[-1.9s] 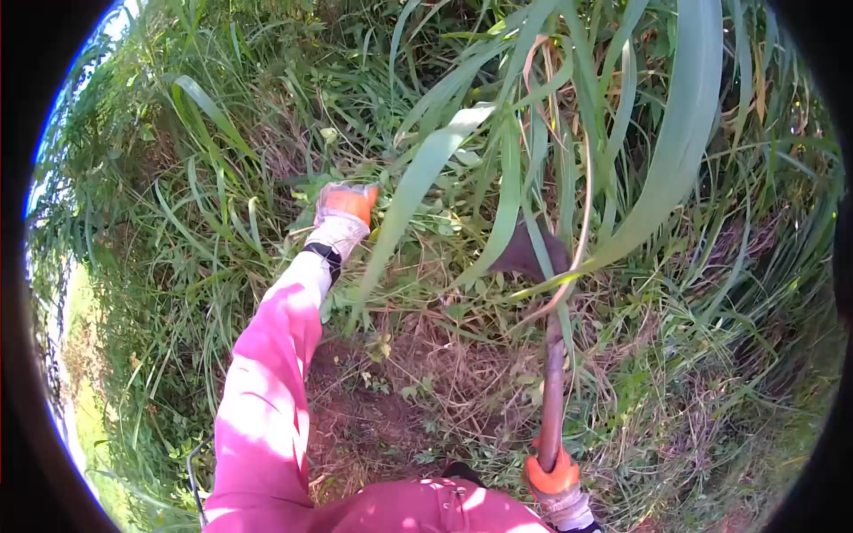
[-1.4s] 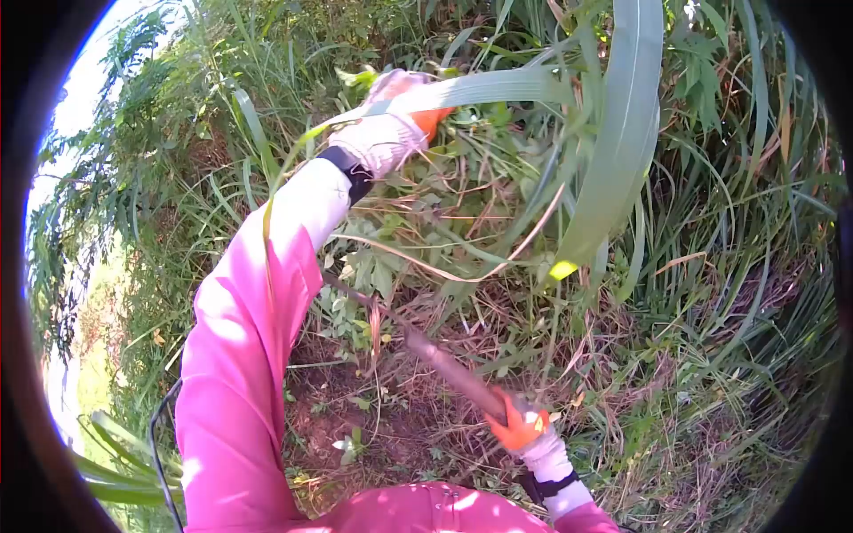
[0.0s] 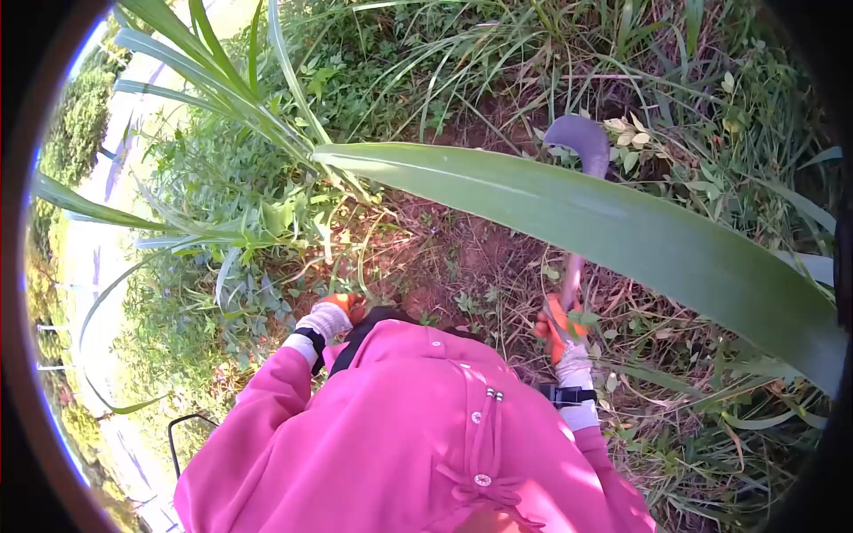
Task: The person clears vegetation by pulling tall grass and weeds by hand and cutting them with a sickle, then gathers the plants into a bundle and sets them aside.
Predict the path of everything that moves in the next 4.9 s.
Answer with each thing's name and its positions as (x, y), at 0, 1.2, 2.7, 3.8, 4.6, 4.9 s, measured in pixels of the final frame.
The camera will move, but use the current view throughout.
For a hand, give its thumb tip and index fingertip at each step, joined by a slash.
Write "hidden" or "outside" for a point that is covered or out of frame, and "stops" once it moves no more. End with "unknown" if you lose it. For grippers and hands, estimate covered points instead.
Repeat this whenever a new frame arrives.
sickle with wooden handle: (578, 247) (437, 402) (482, 276) (469, 252) (471, 267) (467, 283)
bundle of long grass with dry roots: hidden hidden (335, 198) (335, 198) (365, 202) (354, 242)
left hand: (360, 312)/(357, 302) (366, 172)/(378, 149) (432, 283)/(428, 263) (455, 237)/(450, 245) (403, 221)/(402, 213) (373, 237)/(368, 233)
right hand: (554, 298)/(556, 298) (395, 405)/(390, 406) (478, 286)/(491, 285) (478, 276)/(491, 267) (473, 295)/(489, 282) (457, 316)/(465, 318)

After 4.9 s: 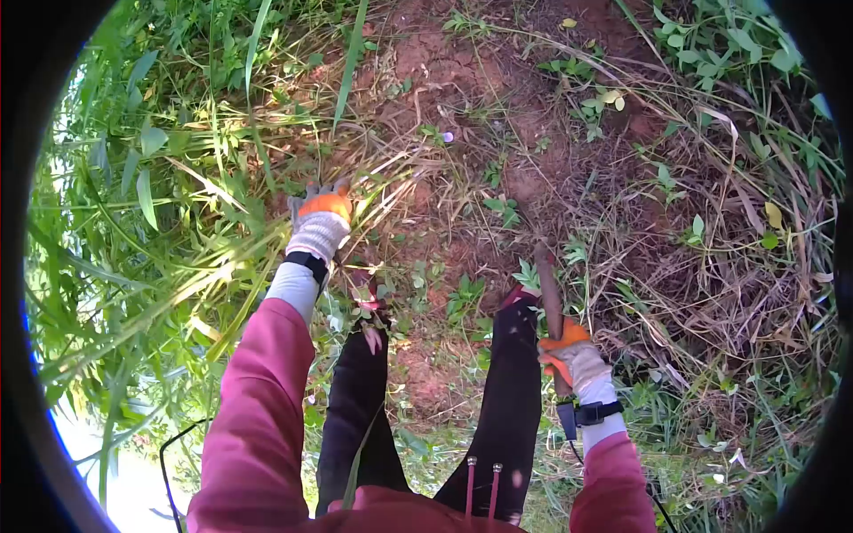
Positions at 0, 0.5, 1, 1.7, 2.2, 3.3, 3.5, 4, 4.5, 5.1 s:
sickle with wooden handle: (544, 260) (505, 248) (690, 205) (584, 172) (444, 293) (444, 250) (469, 227) (465, 165) (585, 123) (462, 218)
bundle of long grass with dry roots: (313, 227) (321, 225) (320, 222) (318, 228) (312, 264) (314, 242) (327, 246) (335, 254) (341, 260) (338, 266)
left hand: (346, 199)/(334, 191) (347, 212)/(341, 197) (343, 212)/(339, 201) (345, 215)/(345, 197) (342, 269)/(348, 261) (357, 216)/(354, 197) (370, 198)/(357, 191) (385, 229)/(385, 228) (380, 245)/(378, 242) (387, 250)/(380, 246)
right hand: (541, 340)/(549, 327) (469, 305)/(473, 292) (628, 183)/(619, 171) (524, 211)/(525, 211) (429, 346)/(436, 346) (429, 320)/(436, 318) (454, 291)/(461, 291) (440, 221)/(448, 220) (527, 170)/(528, 169) (436, 280)/(445, 279)

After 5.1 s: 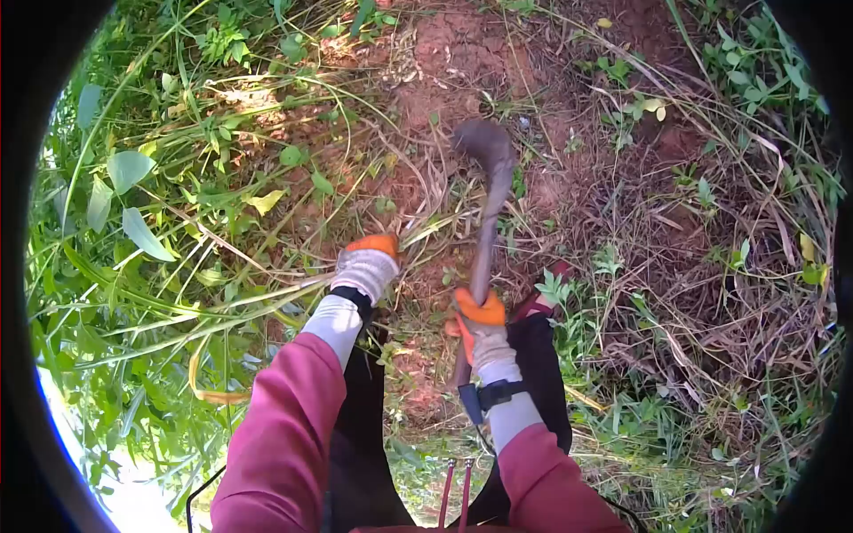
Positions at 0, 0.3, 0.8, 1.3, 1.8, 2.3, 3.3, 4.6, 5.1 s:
sickle with wooden handle: (489, 224) (670, 177) (510, 254) (648, 48) (570, 53) (510, 188) (596, 29) (535, 149) (553, 239)
bundle of long grass with dry roots: (340, 273) (338, 272) (343, 273) (349, 282) (371, 296) (375, 296) (377, 304) (351, 334) (302, 369)
left hand: (396, 254)/(387, 250) (401, 255)/(385, 244) (394, 259)/(385, 253) (391, 260)/(390, 255) (413, 268)/(408, 270) (417, 273)/(411, 269) (423, 282)/(413, 272) (396, 321)/(388, 311) (348, 356)/(338, 349)
right hand: (458, 295)/(465, 292) (604, 187)/(600, 194) (481, 315)/(487, 314) (586, 88)/(589, 89) (541, 116)/(545, 120) (521, 243)/(524, 239) (552, 51)/(558, 55) (536, 215)/(540, 215) (553, 309)/(560, 304)

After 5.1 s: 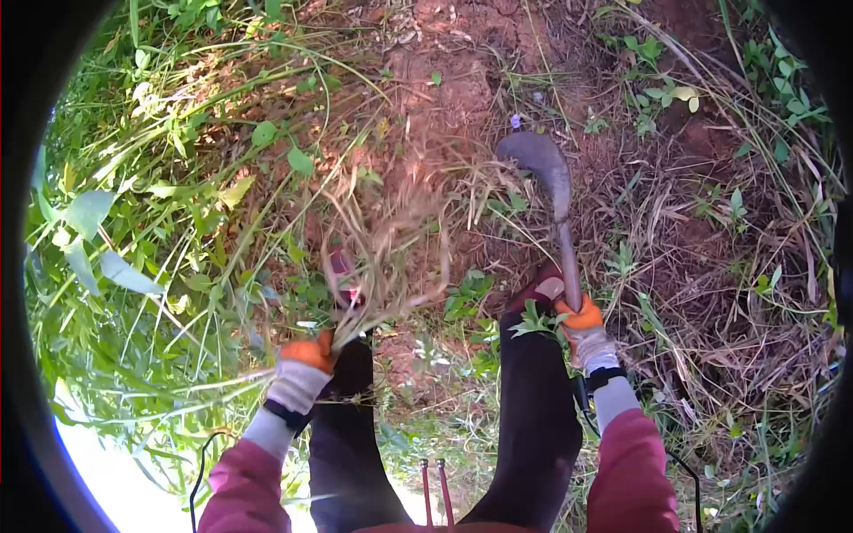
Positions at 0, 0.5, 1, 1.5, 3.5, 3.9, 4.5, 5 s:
sickle with wooden handle: (564, 229) (696, 30) (415, 264) (601, 47) (399, 200) (302, 110) (406, 229) (313, 117)
bundle of long grass with dry roots: (287, 366) (241, 344) (196, 239) (168, 138) (231, 239) (230, 256) (267, 247) (301, 267)
left hand: (335, 351)/(324, 343) (279, 316)/(275, 317) (237, 206)/(226, 201) (227, 122)/(223, 53) (270, 206)/(265, 185) (280, 227)/(270, 191) (332, 229)/(337, 171) (328, 231)/(327, 235)
right hand: (559, 307)/(565, 300) (613, 118)/(618, 116) (418, 336)/(427, 329) (504, 149)/(509, 145) (408, 280)/(430, 263) (308, 193)/(335, 187) (439, 326)/(466, 304) (374, 233)/(403, 198)

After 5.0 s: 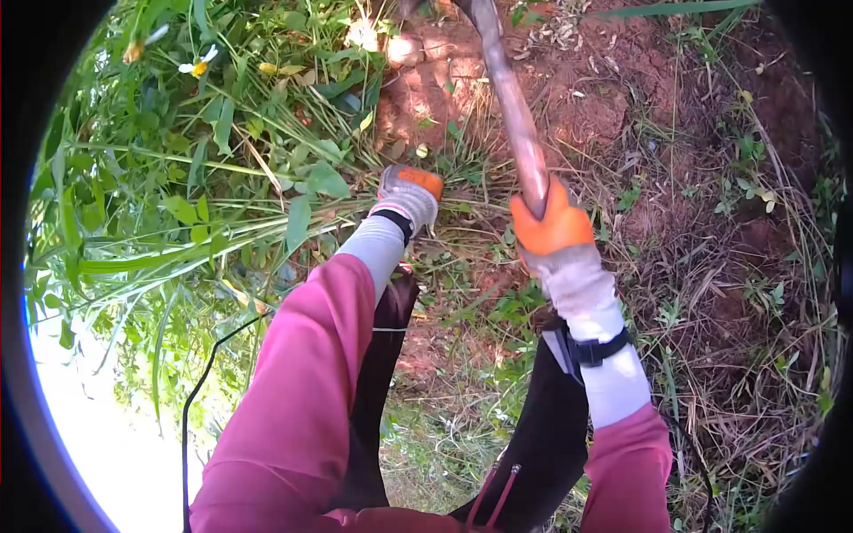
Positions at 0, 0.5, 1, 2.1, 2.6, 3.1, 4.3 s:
sickle with wooden handle: (498, 67) (654, 335) (638, 368) outside outside outside hidden
bundle of long grass with dry roots: (373, 213) (343, 245) (276, 265) hidden hidden hidden hidden
left hand: (419, 188)/(413, 191) (423, 238)/(406, 233) (379, 292)/(376, 276) unknown
right hand: (517, 207)/(548, 185) (650, 414)/(673, 396) (606, 462)/(635, 446) outside outside outside outside

